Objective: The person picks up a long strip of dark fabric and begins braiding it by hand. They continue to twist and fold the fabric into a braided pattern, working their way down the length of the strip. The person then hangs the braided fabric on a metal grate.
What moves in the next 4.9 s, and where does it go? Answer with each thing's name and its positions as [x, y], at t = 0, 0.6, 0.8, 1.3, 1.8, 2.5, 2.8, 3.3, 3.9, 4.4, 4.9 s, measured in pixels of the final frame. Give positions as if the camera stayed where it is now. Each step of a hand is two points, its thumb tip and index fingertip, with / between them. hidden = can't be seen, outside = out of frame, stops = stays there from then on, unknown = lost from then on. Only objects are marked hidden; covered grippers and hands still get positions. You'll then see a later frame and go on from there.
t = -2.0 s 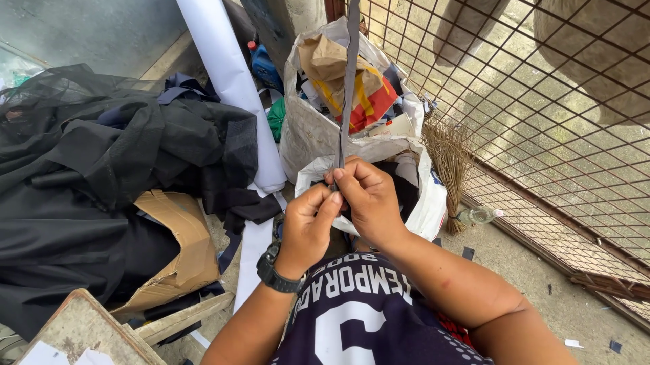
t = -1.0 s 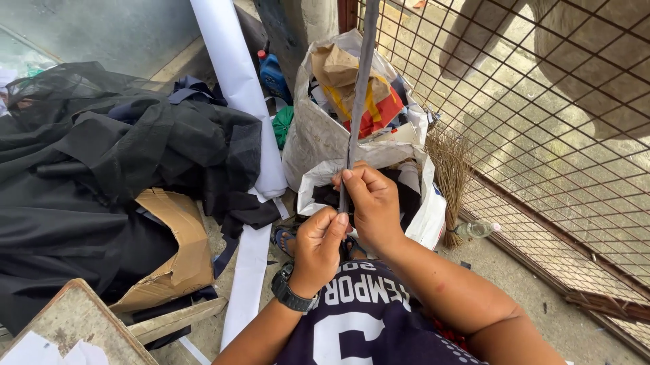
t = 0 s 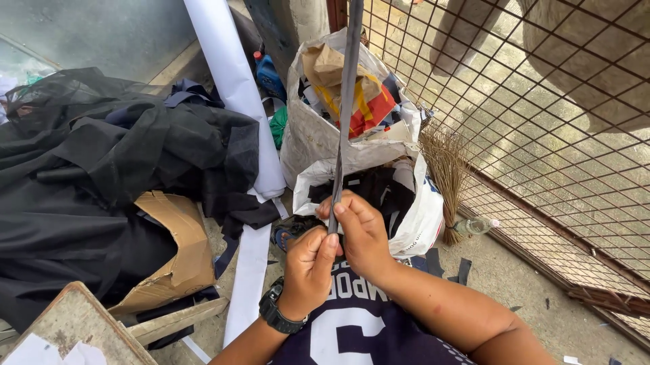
long grey fabric strip: [345, 117] [344, 113] [337, 120] [335, 128] [338, 120] [349, 127] [351, 129] [361, 137] [392, 169] [407, 167] [411, 193]
left hand: [333, 236]/[338, 257] [330, 213]/[321, 236] [323, 215]/[329, 240] [320, 249]/[318, 272] [325, 230]/[321, 251] [335, 269]/[338, 284] [340, 269]/[344, 284] [355, 238]/[362, 258] [392, 289]/[402, 312] [411, 270]/[418, 284] [417, 304]/[425, 320]
right hand: [340, 201]/[328, 217] [341, 183]/[337, 198] [335, 200]/[324, 216] [323, 224]/[325, 239] [330, 199]/[331, 217] [344, 240]/[329, 250] [344, 224]/[333, 235] [352, 211]/[347, 225] [388, 264]/[383, 281] [413, 241]/[412, 258] [415, 271]/[408, 288]

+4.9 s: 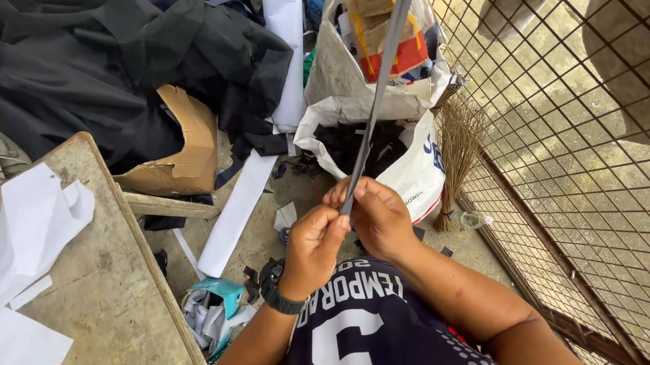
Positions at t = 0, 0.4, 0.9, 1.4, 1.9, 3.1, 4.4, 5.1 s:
long grey fabric strip: [376, 109] [372, 109] [380, 97] [384, 119] [379, 107] [389, 135] [394, 170] [407, 217]
left hand: [343, 214]/[347, 233] [340, 216]/[344, 235] [352, 196]/[358, 211] [350, 242]/[351, 258] [346, 238]/[349, 255] [363, 265]/[367, 281] [368, 282]/[375, 301] [388, 318]/[395, 338]
right hand: [354, 187]/[343, 200] [345, 197]/[338, 206] [360, 168]/[349, 180] [363, 211]/[344, 221] [357, 196]/[345, 204] [367, 221]/[361, 234] [373, 239]/[374, 255] [393, 290]/[376, 297]

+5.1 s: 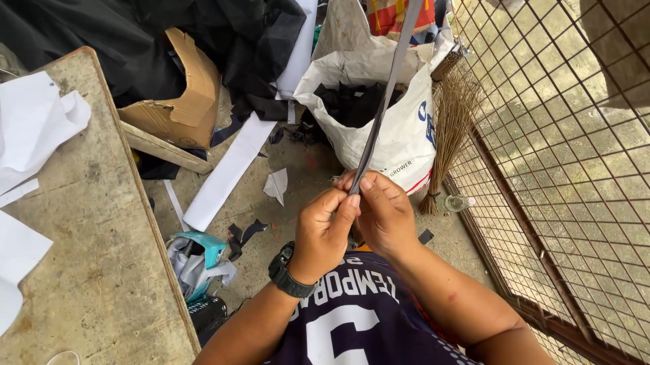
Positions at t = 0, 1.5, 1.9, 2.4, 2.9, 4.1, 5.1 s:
long grey fabric strip: [385, 101] [385, 95] [377, 124] [368, 110] [387, 91] [391, 121] [446, 156]
left hand: [354, 193]/[358, 216] [354, 185]/[357, 211] [340, 225]/[343, 252] [333, 218]/[337, 245] [351, 197]/[353, 218] [356, 246]/[360, 263] [420, 296]/[420, 303]
right hand: [363, 179]/[346, 187] [376, 136]/[354, 143] [362, 182]/[339, 187] [345, 173]/[329, 172] [364, 153]/[348, 156] [368, 183]/[363, 195] [422, 254]/[409, 268]

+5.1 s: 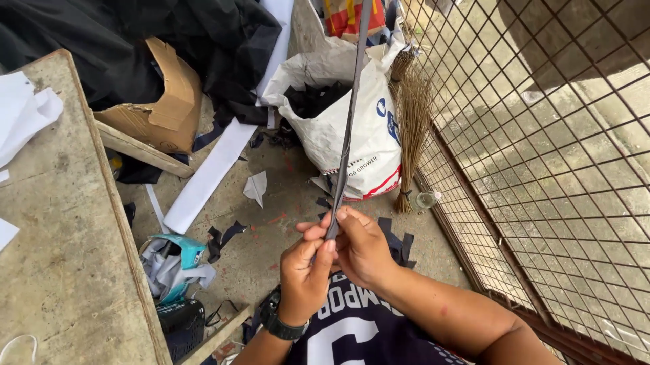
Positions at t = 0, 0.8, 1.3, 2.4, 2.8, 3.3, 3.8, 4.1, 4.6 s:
long grey fabric strip: [350, 120] [353, 117] [355, 126] [359, 134] [350, 170] [347, 162] [345, 171] [350, 175] [339, 178]
left hand: [328, 243]/[333, 253] [338, 223]/[344, 238] [339, 245]/[345, 267] [344, 251]/[349, 266] [331, 290]/[340, 303] [327, 268]/[336, 286] [330, 260]/[340, 279] [335, 292]/[343, 313] [320, 289]/[333, 308]
right hand: [338, 211]/[326, 224] [343, 181]/[330, 193] [344, 206]/[332, 222] [349, 217]/[334, 228] [341, 254]/[323, 263] [332, 214]/[323, 234] [331, 222]/[319, 241] [345, 249]/[331, 268] [323, 252]/[318, 263]

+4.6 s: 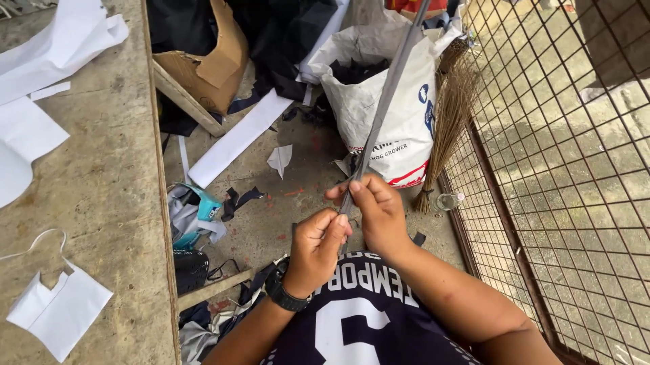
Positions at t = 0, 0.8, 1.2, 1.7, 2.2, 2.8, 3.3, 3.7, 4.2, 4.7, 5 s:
long grey fabric strip: [383, 109] [385, 106] [379, 116] [379, 108] [379, 120] [371, 136] [379, 121] [365, 138] [359, 144] [347, 168] [342, 163]
left hand: [341, 214]/[350, 236] [344, 206]/[348, 229] [330, 242]/[332, 262] [332, 225]/[340, 240] [340, 220]/[342, 239] [326, 266]/[325, 284] [332, 252]/[338, 269] [321, 249]/[327, 270] [323, 230]/[329, 250] [307, 267]/[310, 290] [300, 268]/[303, 291]
right hand: [351, 182]/[343, 193] [359, 176]/[340, 186] [342, 216]/[327, 224] [347, 186]/[336, 202] [350, 198]/[332, 209] [338, 234]/[322, 244] [349, 206]/[332, 221] [330, 229]/[327, 238] [328, 209]/[321, 221] [320, 239]/[305, 249] [313, 228]/[302, 237]

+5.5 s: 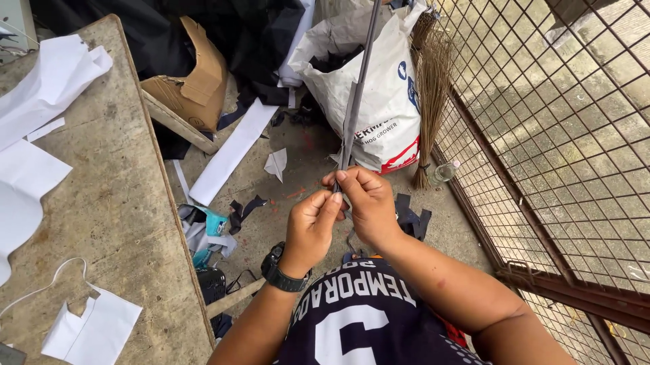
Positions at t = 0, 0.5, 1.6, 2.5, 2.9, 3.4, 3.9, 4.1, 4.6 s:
long grey fabric strip: [354, 101] [353, 129] [353, 126] [341, 144] [347, 132] [347, 167] [364, 167] [386, 161] [425, 202]
left hand: [337, 195]/[345, 212] [332, 239]/[339, 259] [332, 223]/[342, 245] [316, 270]/[324, 289] [325, 241]/[335, 258] [321, 292]/[333, 309] [344, 298]/[358, 313] [368, 284]/[379, 296] [416, 318]/[428, 337]
right hand: [335, 173]/[329, 187] [337, 213]/[326, 228] [340, 196]/[328, 211] [325, 222]/[326, 238] [328, 215]/[328, 233] [333, 265]/[318, 276] [353, 246]/[348, 260] [372, 244]/[377, 259] [420, 281]/[407, 295]

